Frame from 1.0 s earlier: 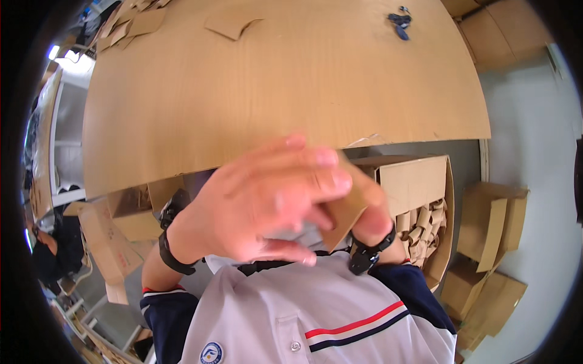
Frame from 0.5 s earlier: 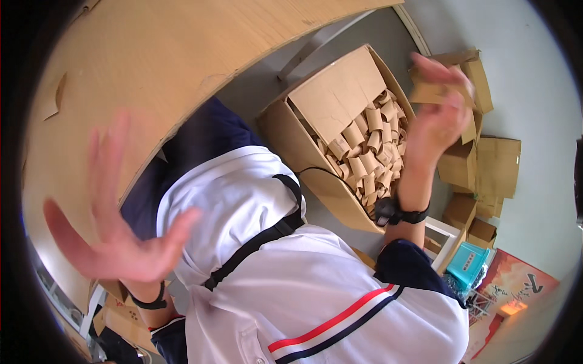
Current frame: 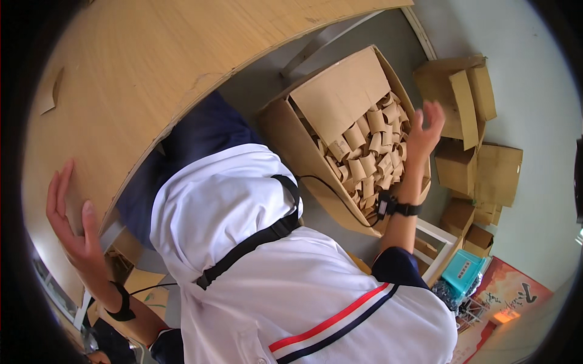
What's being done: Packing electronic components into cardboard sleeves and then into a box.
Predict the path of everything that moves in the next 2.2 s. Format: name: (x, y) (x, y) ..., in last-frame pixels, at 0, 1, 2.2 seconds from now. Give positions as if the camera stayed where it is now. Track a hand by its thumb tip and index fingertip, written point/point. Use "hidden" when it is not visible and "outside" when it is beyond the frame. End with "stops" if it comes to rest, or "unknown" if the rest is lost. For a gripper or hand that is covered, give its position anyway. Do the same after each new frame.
left hand: (83, 207)/(65, 175) (97, 234)/(53, 178) (65, 171)/(63, 148)

